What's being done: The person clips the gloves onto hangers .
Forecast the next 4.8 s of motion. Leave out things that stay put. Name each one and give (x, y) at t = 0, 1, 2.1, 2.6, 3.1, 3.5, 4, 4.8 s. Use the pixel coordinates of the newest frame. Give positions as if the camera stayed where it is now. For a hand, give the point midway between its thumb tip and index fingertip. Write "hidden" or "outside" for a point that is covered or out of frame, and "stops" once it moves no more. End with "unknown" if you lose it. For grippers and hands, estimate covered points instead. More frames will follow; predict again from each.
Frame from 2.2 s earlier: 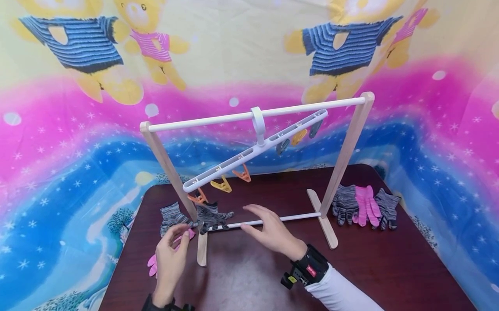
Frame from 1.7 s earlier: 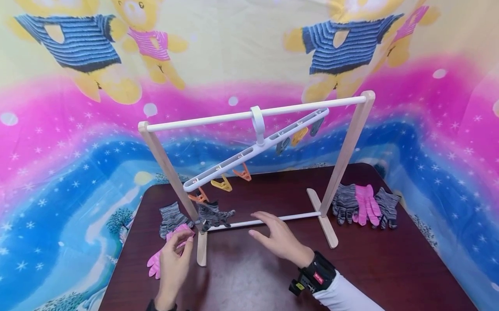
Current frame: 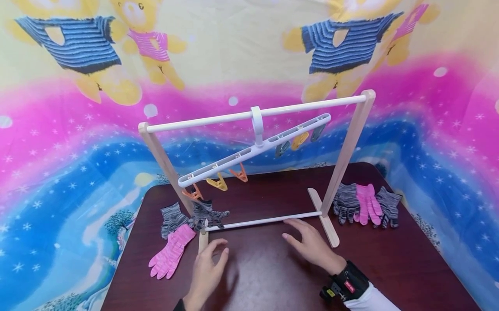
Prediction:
left hand: (230, 247) (256, 250) (272, 248) (280, 253) (291, 258) (294, 261) (299, 264) (304, 263)
right hand: (287, 228) (304, 230) (332, 223) (341, 219) (348, 213) (353, 203) (354, 201) (359, 204)

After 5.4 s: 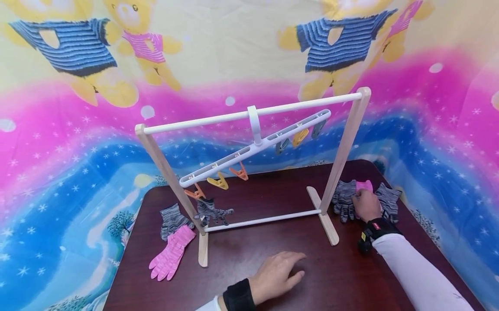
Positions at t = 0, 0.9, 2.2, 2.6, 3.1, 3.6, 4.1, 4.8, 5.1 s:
gray knit glove: (344, 197) (345, 192) (355, 187) (356, 187) (352, 189) (346, 193) (340, 197) (321, 205) (314, 206)
left hand: (308, 265) (310, 257) (306, 246) (303, 244) (295, 234) (285, 226) unknown
right hand: (359, 199) (358, 187) (370, 187) (372, 188) (368, 191) (361, 197) (356, 200) (336, 206) (328, 207)

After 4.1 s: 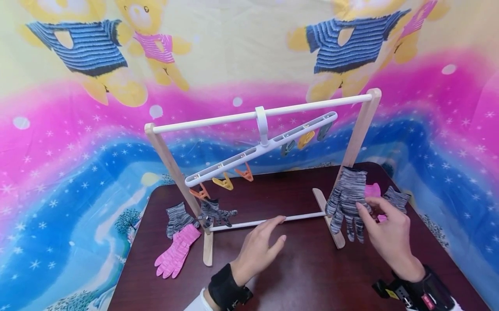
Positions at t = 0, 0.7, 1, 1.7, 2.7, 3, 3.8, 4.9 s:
gray knit glove: (348, 200) (328, 207) (321, 209) (305, 213) (294, 214) (291, 212) (286, 213) (282, 213)
yellow clothes clip: (225, 183) (225, 183) (225, 183) (225, 183) (225, 183) (221, 174) (220, 170) (221, 166)
right hand: (364, 204) (344, 209) (335, 210) (318, 213) (307, 214) (303, 212) (298, 213) (294, 212)

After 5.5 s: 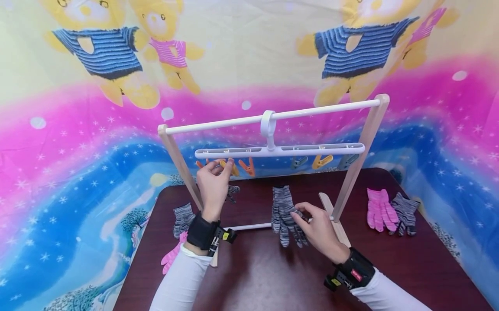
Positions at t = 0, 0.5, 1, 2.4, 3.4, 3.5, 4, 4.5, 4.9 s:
gray knit glove: (284, 213) (276, 208) (268, 207) (255, 208) (253, 207) (252, 207) (249, 205) stops
right hand: (295, 213) (288, 207) (281, 203) (269, 203) (265, 201) (263, 201) (260, 198) stops

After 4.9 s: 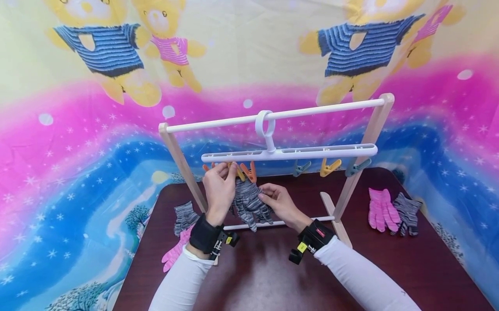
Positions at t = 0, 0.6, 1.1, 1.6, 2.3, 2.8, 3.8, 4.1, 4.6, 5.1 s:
left hand: (237, 163) (236, 163) (236, 164) (235, 164) (236, 168) (238, 174) (245, 182) (245, 185) (245, 189) (247, 198)

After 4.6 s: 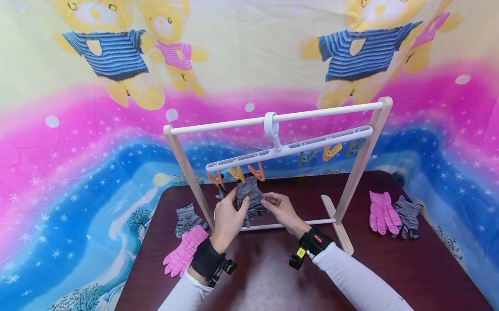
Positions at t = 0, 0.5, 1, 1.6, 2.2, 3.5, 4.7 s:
left hand: (247, 191) (249, 199) (248, 205) (247, 212) (243, 216) (243, 236) (222, 240)
right hand: (263, 200) (263, 201) (265, 204) (268, 208) (271, 213) (274, 230) (268, 242)

